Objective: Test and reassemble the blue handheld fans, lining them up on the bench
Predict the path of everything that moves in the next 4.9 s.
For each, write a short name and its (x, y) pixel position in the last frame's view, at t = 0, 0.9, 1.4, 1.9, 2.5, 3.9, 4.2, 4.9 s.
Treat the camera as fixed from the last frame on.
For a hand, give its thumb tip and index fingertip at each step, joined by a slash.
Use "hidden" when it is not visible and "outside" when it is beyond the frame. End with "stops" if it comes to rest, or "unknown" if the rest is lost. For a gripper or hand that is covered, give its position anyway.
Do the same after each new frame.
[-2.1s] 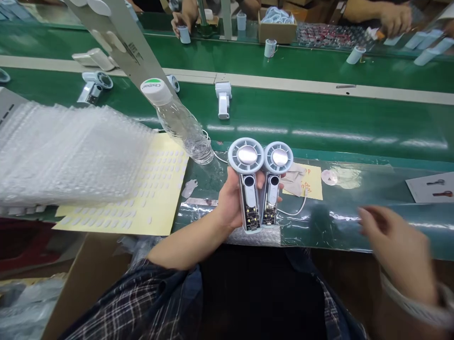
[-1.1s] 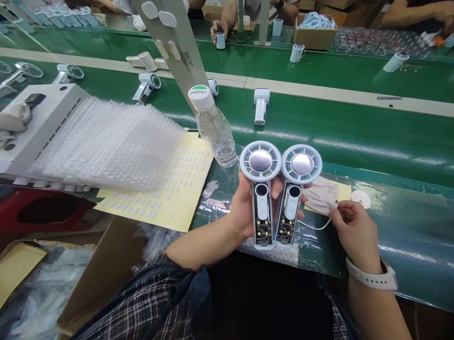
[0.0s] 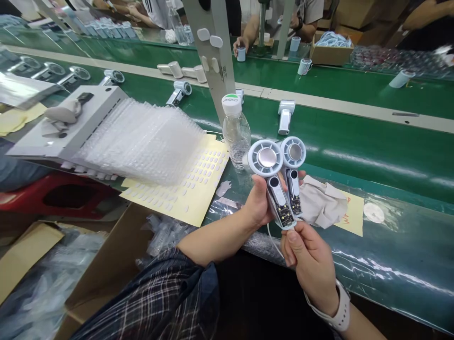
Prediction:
light blue handheld fan: (272, 181) (274, 191) (319, 215) (304, 186) (307, 190) (309, 194) (309, 195) (307, 204)
light blue handheld fan: (293, 172) (298, 176) (394, 225) (368, 213) (353, 210) (348, 216) (349, 214) (341, 211)
white charging cable: (273, 241) (285, 253) (304, 244) stops
left hand: (253, 174)/(285, 193) (253, 188)/(287, 202) (318, 229)/(319, 214) (318, 219)/(311, 189) (319, 218)/(310, 192) (319, 211)/(309, 197) (322, 214)/(309, 196) (295, 186)/(310, 216)
right hand: (288, 226)/(282, 239) (298, 223)/(291, 239) (336, 225)/(342, 208) (353, 226)/(348, 215) (338, 226)/(332, 213) (339, 224)/(329, 215) (339, 224)/(328, 215) (328, 224)/(322, 204)

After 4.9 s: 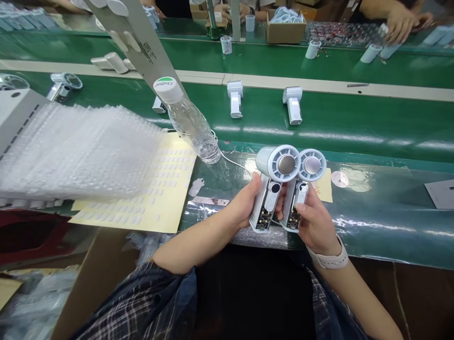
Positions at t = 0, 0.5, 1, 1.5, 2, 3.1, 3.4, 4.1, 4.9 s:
light blue handheld fan: (272, 185) (277, 179) (284, 181) (276, 185) (286, 185) (281, 217) (282, 215) (158, 176) (257, 185)
light blue handheld fan: (304, 185) (314, 187) (318, 189) (316, 194) (324, 195) (329, 230) (321, 220) (445, 261) (423, 193)
light blue handheld fan: (293, 104) (293, 104) (293, 104) (293, 104) (293, 104) (293, 104) (293, 104) (293, 104) (328, 100)
left hand: (255, 170)/(279, 196) (272, 181)/(279, 173) (279, 197)/(282, 178) (273, 182)/(280, 191) (279, 200)/(276, 182) (286, 207)/(296, 200) (286, 206)/(291, 200) (229, 169)/(223, 161) (265, 176)/(271, 184)
right hand: (293, 200)/(288, 182) (325, 184)/(300, 184) (326, 188)/(306, 184) (327, 185)/(302, 192) (330, 185)/(319, 177) (304, 237)/(314, 208) (298, 226)/(311, 197) (371, 222)/(370, 198) (326, 122)/(325, 121)

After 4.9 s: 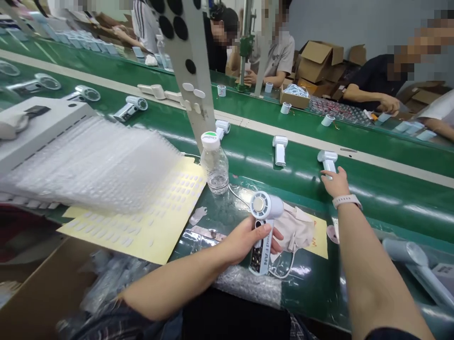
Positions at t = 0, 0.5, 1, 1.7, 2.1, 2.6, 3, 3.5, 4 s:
light blue handheld fan: (263, 230) (260, 229) (261, 269) (273, 282) (277, 277) (275, 276) (285, 288) (284, 285) (291, 272)
light blue handheld fan: (328, 161) (276, 154) (246, 220) stops
light blue handheld fan: (280, 149) (286, 154) (264, 225) stops
white wiping cloth: (297, 228) (297, 228) (297, 242) (297, 280) (299, 283) (297, 287) (316, 293) (310, 311) (305, 258)
left hand: (274, 224)/(275, 229) (266, 222)/(272, 237) (273, 273)/(275, 295) (287, 320)/(283, 284) (283, 309)/(289, 270) (281, 313)/(286, 276) (281, 311)/(282, 269) (281, 302)/(278, 258) (266, 278)/(271, 257)
right hand: (324, 177)/(324, 175) (278, 167)/(286, 167) unknown

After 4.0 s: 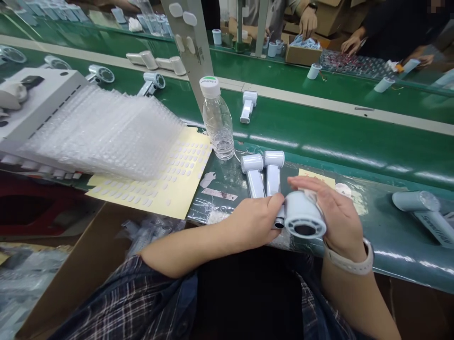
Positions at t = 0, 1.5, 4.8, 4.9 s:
light blue handheld fan: (298, 215) (272, 198) (219, 192) (216, 193)
white wiping cloth: (312, 196) (283, 176) (282, 164) (282, 164)
clear plastic water bottle: (218, 121) (218, 121) (306, 207) (283, 165)
left hand: (274, 224)/(278, 207) (278, 214)/(268, 186) (215, 192)/(230, 194) (215, 192)/(227, 194)
right hand: (318, 183)/(297, 181) (278, 185)/(284, 189) (315, 181)/(295, 190) (299, 146)/(287, 155)

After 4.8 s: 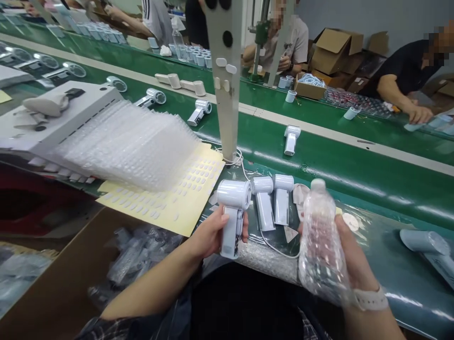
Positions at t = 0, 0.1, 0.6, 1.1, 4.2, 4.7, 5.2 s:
light blue handheld fan: (233, 214) (228, 215) (216, 218) (281, 231) (420, 246) stops
light blue handheld fan: (264, 199) (264, 199) (264, 199) (264, 199) (264, 199) (253, 207) (266, 219)
white wiping cloth: (300, 198) (300, 198) (300, 198) (323, 198) (309, 199) stops
clear plastic water bottle: (321, 241) (302, 197) (235, 147) stops
bubble wrap bag: hidden hidden hidden hidden hidden (135, 155) (145, 143)
left hand: (231, 215)/(242, 217) (230, 215)/(238, 216) (220, 216)/(227, 217) (291, 230)/(286, 229) (262, 239)/(267, 238) (135, 181)/(127, 178) (139, 163)/(123, 160)
right hand: (327, 212)/(305, 218) (313, 178)/(300, 183) (239, 171)/(245, 148) (335, 194)/(332, 197) (333, 221)/(340, 208) (269, 219)/(275, 215) (277, 235)/(277, 216)

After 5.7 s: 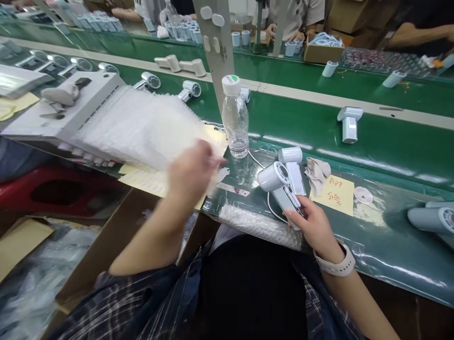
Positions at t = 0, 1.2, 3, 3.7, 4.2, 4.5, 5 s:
light blue handheld fan: (279, 187) (242, 197) hidden hidden hidden hidden hidden
light blue handheld fan: (292, 167) (292, 167) (292, 167) (292, 167) (277, 159) (274, 158) (266, 158)
light blue handheld fan: (350, 123) (350, 123) hidden (371, 114) (280, 101) (293, 145) (285, 151)
light blue handheld fan: (245, 95) (245, 95) (245, 95) (245, 95) (269, 98) hidden hidden
bubble wrap bag: (177, 137) (221, 183) hidden hidden hidden hidden hidden
left hand: (214, 162)/(207, 158) (265, 203)/(285, 194) (191, 214)/(202, 200) (286, 179)/(294, 173) (289, 176)/(292, 171) (270, 151)/(290, 152) (244, 142)/(277, 161)
right hand: (285, 209)/(285, 208) (271, 215)/(271, 211) (290, 225)/(291, 210) (338, 106)/(344, 100) (273, 110)/(278, 115) (275, 188)/(284, 164) (285, 203)/(286, 206)

